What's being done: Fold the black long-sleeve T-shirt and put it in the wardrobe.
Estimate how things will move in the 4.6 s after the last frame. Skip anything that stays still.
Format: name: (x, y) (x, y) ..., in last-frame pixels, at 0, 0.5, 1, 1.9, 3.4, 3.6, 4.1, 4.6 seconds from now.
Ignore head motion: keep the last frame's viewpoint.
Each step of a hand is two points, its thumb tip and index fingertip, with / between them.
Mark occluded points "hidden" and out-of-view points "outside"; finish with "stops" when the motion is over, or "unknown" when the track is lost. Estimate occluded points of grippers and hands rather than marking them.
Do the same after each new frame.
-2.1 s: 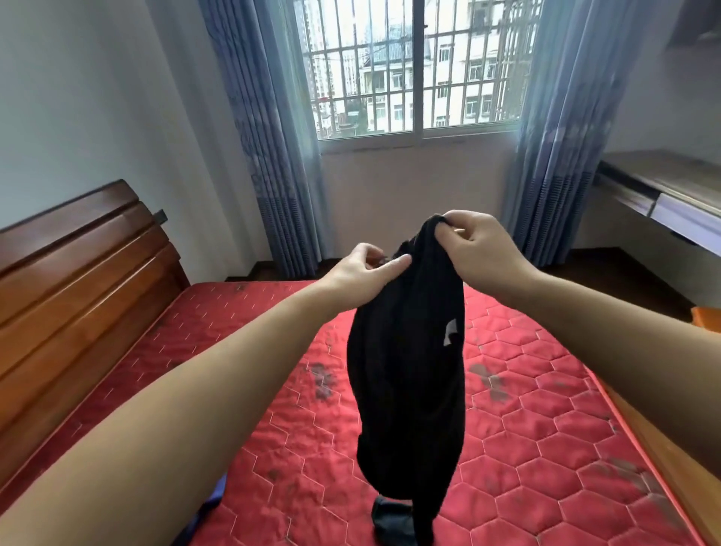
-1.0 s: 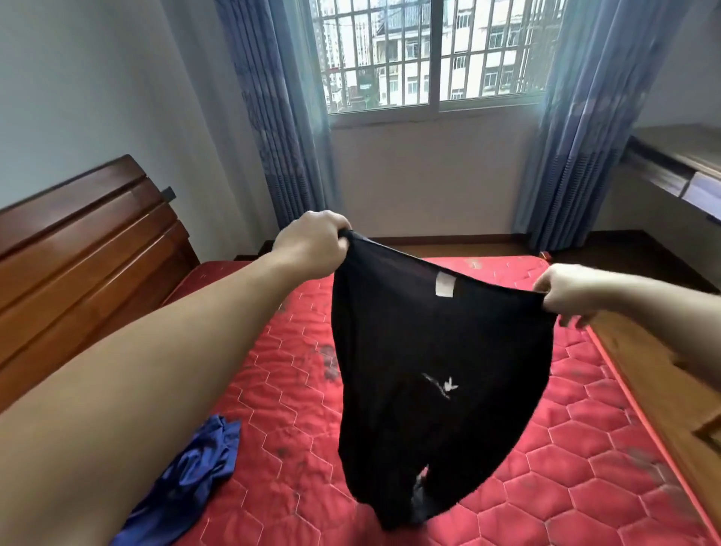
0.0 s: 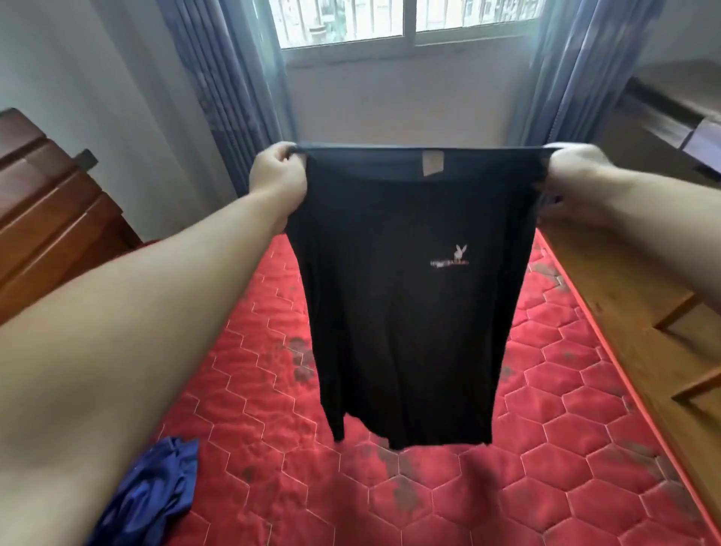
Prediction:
black long-sleeve T-shirt: (411, 293) (422, 288) (413, 462) outside (412, 493) (403, 474) (391, 461) (390, 459)
left hand: (299, 150)/(310, 153) (302, 257)/(312, 264) outside outside (492, 505)/(492, 510) (428, 428)/(446, 431) (429, 449)/(429, 441) (430, 457)/(429, 446)
right hand: (539, 172)/(519, 163) (563, 270)/(541, 255) outside outside (492, 425)/(499, 436) (425, 435)/(436, 442) (441, 418)/(448, 400) (405, 408)/(404, 407)

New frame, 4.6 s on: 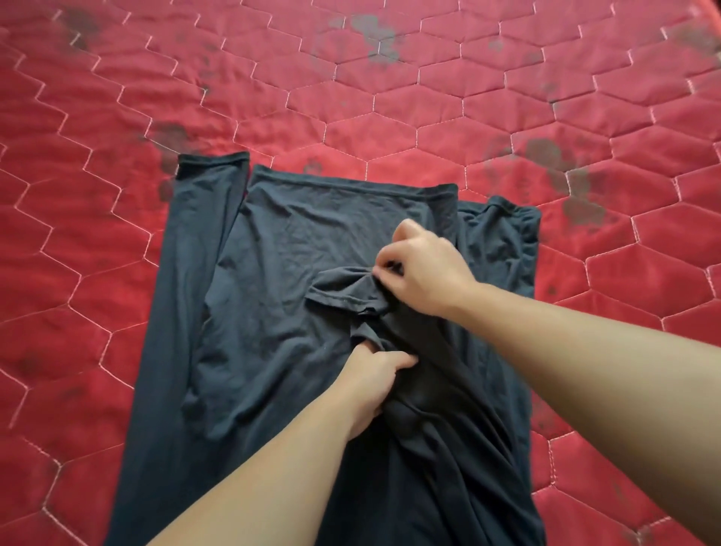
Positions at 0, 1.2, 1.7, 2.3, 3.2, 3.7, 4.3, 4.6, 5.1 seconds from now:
black long-sleeve T-shirt: (332, 360) (329, 357) (332, 365) (353, 430) (362, 531) (368, 489) (349, 539) outside outside
left hand: (416, 363)/(416, 339) (416, 345)/(409, 344) (413, 344)/(413, 331) (398, 400)/(363, 376) outside outside outside outside outside
right hand: (376, 266)/(374, 264) (413, 167)/(400, 156) (537, 280)/(548, 302) (535, 416)/(552, 367) outside outside outside outside (101, 434)/(107, 442)

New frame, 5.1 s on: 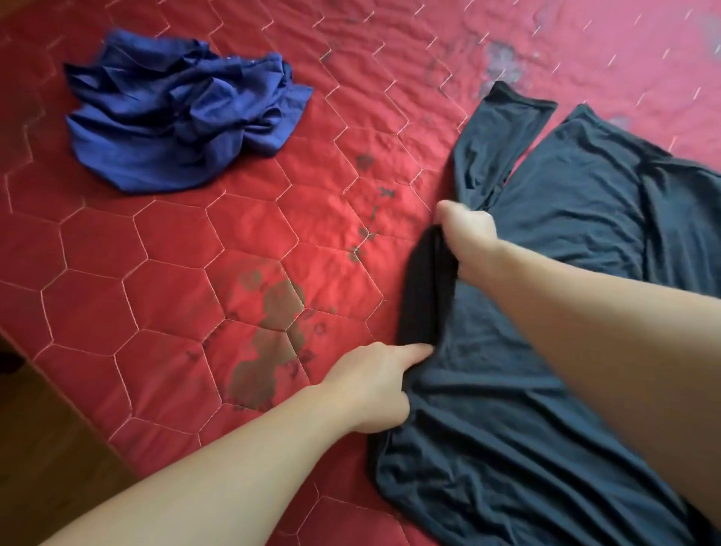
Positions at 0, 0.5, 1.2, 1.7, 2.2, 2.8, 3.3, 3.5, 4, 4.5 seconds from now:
black long-sleeve T-shirt: (563, 349) (623, 354) (613, 339) (622, 312) (622, 311) (624, 375) (630, 401) (629, 425) (640, 464) (648, 484)
left hand: (400, 385)/(439, 335) (419, 383)/(469, 386) (491, 271)/(478, 259) (460, 271)/(442, 256) (435, 282)/(425, 262) (471, 284)/(453, 262) outside/(439, 487) (380, 519)/(407, 507) outside/(434, 527) outside
right hand: (439, 219)/(437, 227) (594, 68)/(599, 71) (679, 206)/(709, 224) (708, 177)/(678, 174) (680, 189)/(688, 199) (551, 413)/(565, 366) outside outside outside outside

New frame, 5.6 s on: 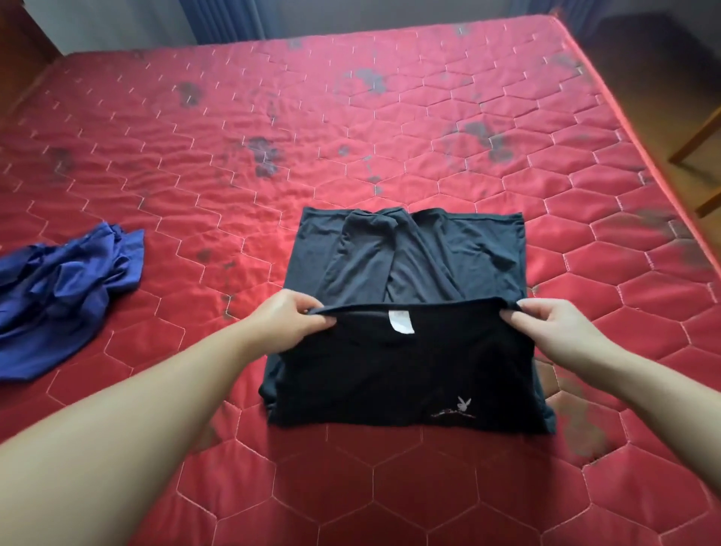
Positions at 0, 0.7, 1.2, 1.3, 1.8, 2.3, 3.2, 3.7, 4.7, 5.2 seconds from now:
black long-sleeve T-shirt: (408, 326) (410, 290) (410, 288) (412, 289) (409, 283) (409, 281) (412, 283) (403, 279) (460, 276) (468, 287)
left hand: (334, 320)/(331, 328) (350, 218)/(337, 229) (357, 221)/(361, 213) (347, 231)/(357, 221) (352, 211)/(353, 212) (391, 232)/(393, 216) (296, 312)/(278, 306) (295, 308)/(285, 316) (529, 328)/(521, 278) (439, 271)/(442, 255)
right hand: (498, 314)/(501, 331) (469, 215)/(483, 232) (454, 225)/(447, 206) (453, 233)/(447, 217) (460, 213)/(468, 221) (416, 240)/(416, 224) (378, 326)/(376, 301) (342, 354)/(344, 318) (512, 312)/(501, 302) (505, 314)/(500, 311)

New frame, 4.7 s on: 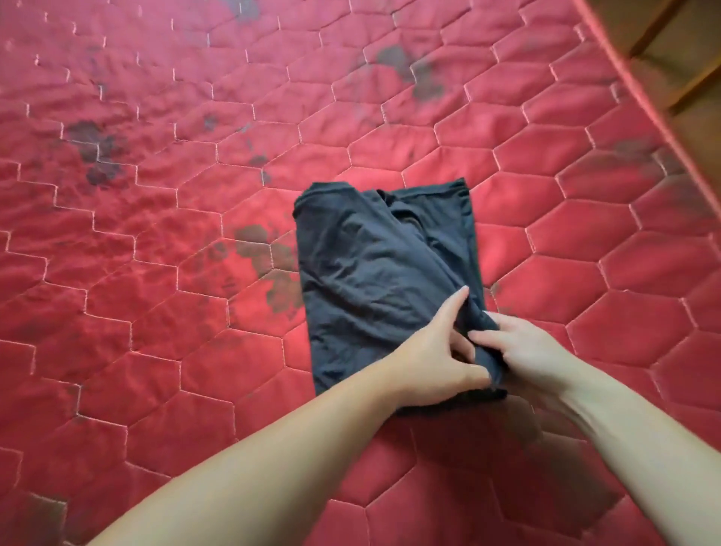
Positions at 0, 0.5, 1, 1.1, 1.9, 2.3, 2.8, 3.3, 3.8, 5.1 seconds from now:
black long-sleeve T-shirt: (389, 298) (404, 308) (403, 302) (407, 297) (413, 297) (413, 301) (409, 296) (413, 302) (412, 361) (407, 339)
left hand: (489, 378)/(471, 289) (361, 292)/(362, 267) (359, 292)/(354, 258) (357, 286)/(354, 248) (396, 329)/(392, 288) (349, 219)/(343, 235) (355, 242)/(332, 254) (364, 393)/(350, 379) (347, 451)/(332, 398) (323, 309)/(330, 310)
right hand: (466, 339)/(448, 329) (457, 344)/(450, 340) (390, 214)/(396, 211) (423, 200)/(427, 199) (433, 346)/(427, 304) (437, 349)/(429, 311) (440, 353)/(430, 313) (466, 363)/(499, 352) (498, 432)/(509, 398) (456, 313)/(461, 314)

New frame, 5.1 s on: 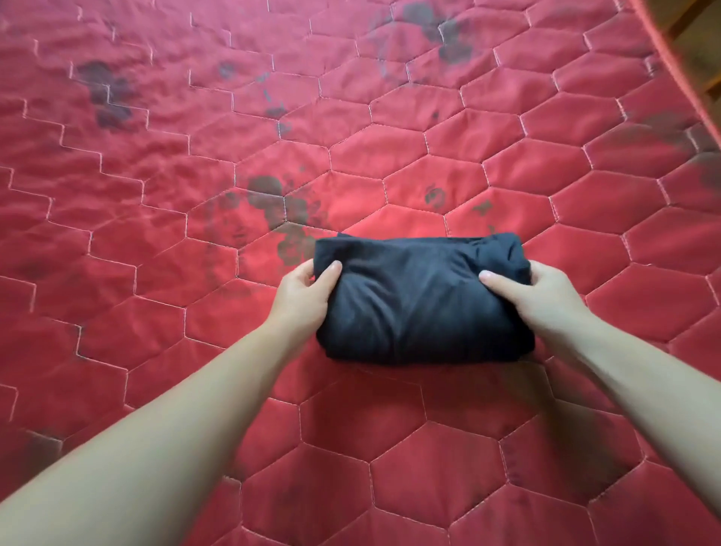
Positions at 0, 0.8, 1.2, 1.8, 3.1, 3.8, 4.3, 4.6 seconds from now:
black long-sleeve T-shirt: (424, 298) (420, 284) (420, 289) (455, 312) hidden hidden hidden hidden
left hand: (338, 262)/(346, 264) (405, 281)/(405, 252) (377, 283)/(347, 241) (414, 344)/(405, 342) unknown
right hand: (476, 274)/(480, 276) (411, 280)/(410, 241) (451, 297)/(465, 256) (440, 353)/(448, 339) unknown

